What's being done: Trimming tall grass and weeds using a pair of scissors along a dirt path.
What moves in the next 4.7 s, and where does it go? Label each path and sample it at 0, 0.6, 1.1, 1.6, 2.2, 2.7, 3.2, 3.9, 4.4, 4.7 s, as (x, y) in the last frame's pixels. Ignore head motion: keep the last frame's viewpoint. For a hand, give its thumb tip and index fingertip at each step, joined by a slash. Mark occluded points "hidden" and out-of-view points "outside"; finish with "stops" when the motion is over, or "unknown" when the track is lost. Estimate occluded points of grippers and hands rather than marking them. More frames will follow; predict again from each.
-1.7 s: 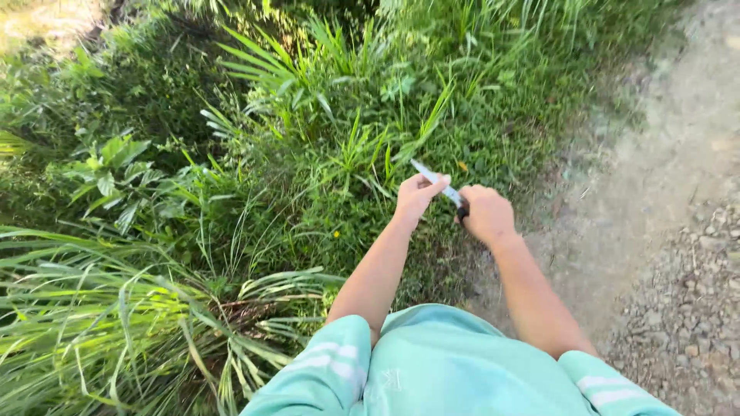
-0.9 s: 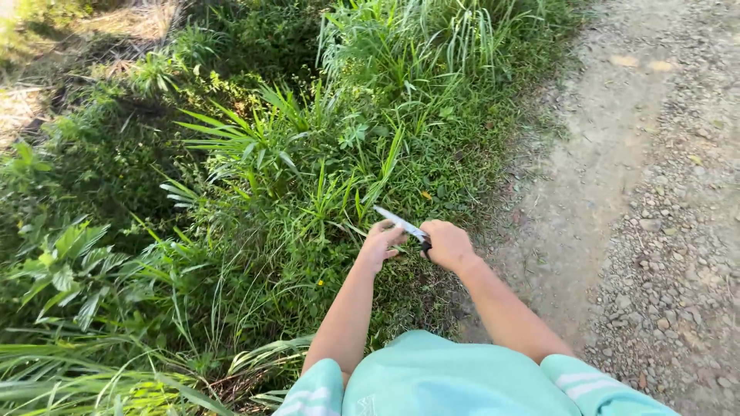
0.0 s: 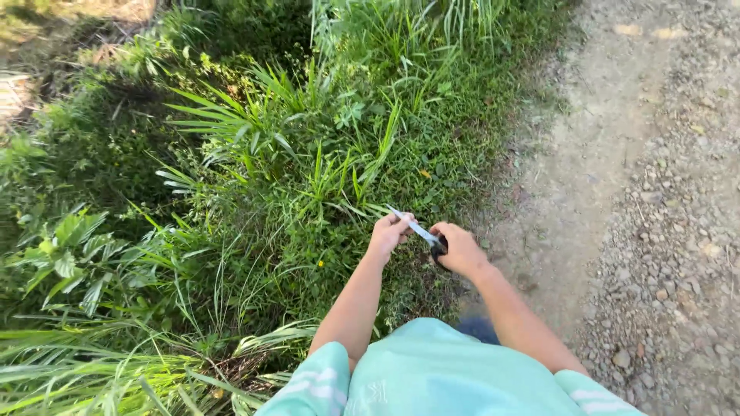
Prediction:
black-handled scissors: (427, 237) (507, 233) (543, 208) (550, 166) (556, 83) (576, 59) (568, 34) (535, 33) (503, 73) (494, 86)
left hand: (408, 215)/(412, 214) (451, 214)/(454, 213) (496, 205)/(488, 204) (531, 156)/(534, 161) (538, 71)/(541, 81) (550, 42)/(554, 47) (540, 28)/(541, 34) (500, 45)/(497, 48) (489, 86)/(487, 87) (477, 78)/(470, 77)
right hand: (437, 253)/(435, 231) (530, 245)/(526, 226) (548, 222)/(543, 205) (571, 165)/(558, 165) (568, 79)/(559, 81) (592, 66)/(582, 59) (584, 35)/(577, 27) (543, 37)/(539, 32) (510, 77)/(505, 73) (499, 91)/(497, 85)

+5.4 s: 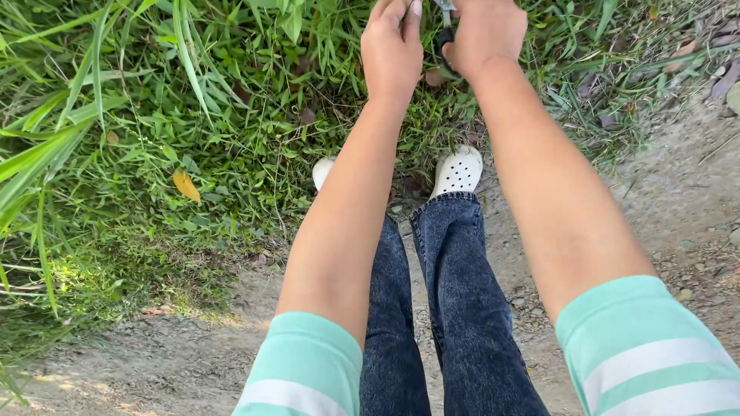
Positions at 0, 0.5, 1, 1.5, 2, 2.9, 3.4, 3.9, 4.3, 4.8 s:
black-handled scissors: (446, 14) (454, 21) (448, 30) (448, 29) (432, 48) (471, 141) (479, 137) (446, 142) (419, 127) (420, 181)
left hand: (414, 2)/outside (407, 14)/(405, 6) (383, 39)/(384, 29) (375, 45)/(376, 34) (378, 66)/(376, 58) (461, 57)/(481, 58) (427, 103)/(426, 109) (415, 111)/(416, 115) (407, 119)/(405, 122) (380, 152)/(384, 157)
right hand: (450, 49)/(456, 15) (460, 60)/(467, 32) (451, 59)/(456, 29) (445, 52)/(458, 29) (430, 71)/(440, 50) (460, 173)/(467, 161) (465, 159)/(479, 151) (434, 158)/(437, 155) (415, 125)/(419, 142) (419, 197)/(422, 197)

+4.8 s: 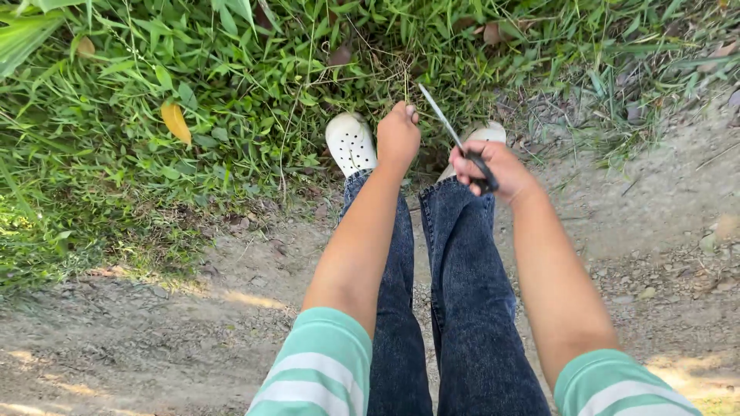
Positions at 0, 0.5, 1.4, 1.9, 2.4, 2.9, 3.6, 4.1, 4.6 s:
black-handled scissors: (458, 142) (494, 72) (463, 72) (401, 48) (403, 85) (395, 80) (375, 45) (374, 47) (415, 111)
left hand: (408, 109)/(411, 116) (368, 74)/(346, 64) (379, 19)/(383, 7) (376, 43)/(375, 35) (351, 78)/(356, 66) (352, 110)/(354, 99) (296, 42)/(292, 38) (361, 65)/(366, 69) (323, 72)/(314, 67)
right hand: (455, 159)/(455, 160) (472, 87)/(480, 85) (447, 88)/(458, 91) (388, 45)/(401, 65) (401, 96)/(407, 107) (383, 95)/(394, 99) (365, 57)/(377, 67) (350, 37)/(362, 49) (407, 126)/(417, 127)

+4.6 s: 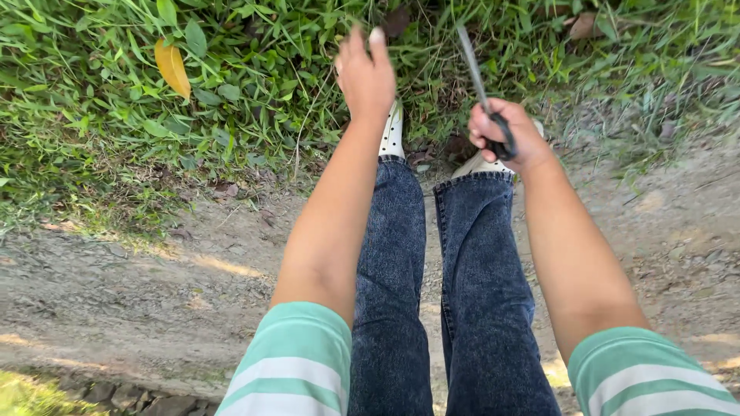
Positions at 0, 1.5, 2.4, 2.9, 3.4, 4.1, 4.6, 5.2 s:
black-handled scissors: (484, 103) (535, 32) outside (568, 71) (518, 84) (464, 45) (489, 66) (494, 96)
leafy green weed sprig: hidden hidden hidden hidden hidden (343, 12) (414, 68) (420, 83)
left hand: (375, 34)/(361, 25) outside outside outside unknown
right hand: (473, 120)/(479, 121) (518, 38)/(518, 49) outside/(521, 9) (543, 85)/(551, 87) (501, 102)/(513, 99) (446, 52)/(454, 61) (484, 73)/(486, 87) (482, 116)/(499, 115)

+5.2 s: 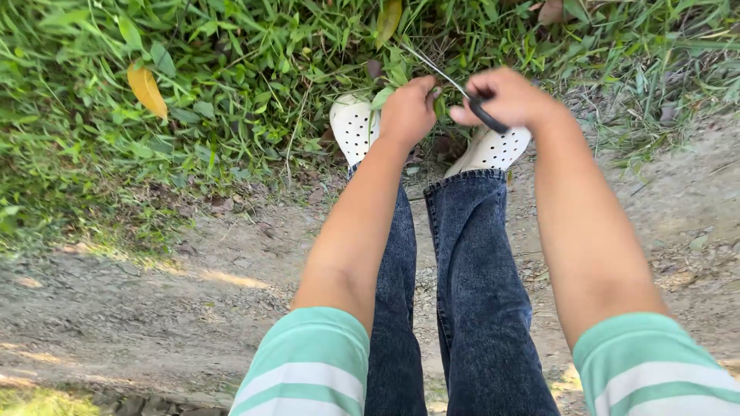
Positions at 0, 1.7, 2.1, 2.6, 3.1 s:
black-handled scissors: (465, 95) (561, 93) (529, 63) (519, 43) (497, 49)
right hand: (454, 116)/(472, 113) (539, 102)/(548, 105) (522, 69)/(519, 86) (514, 47)/(511, 67) (483, 54)/(491, 71)

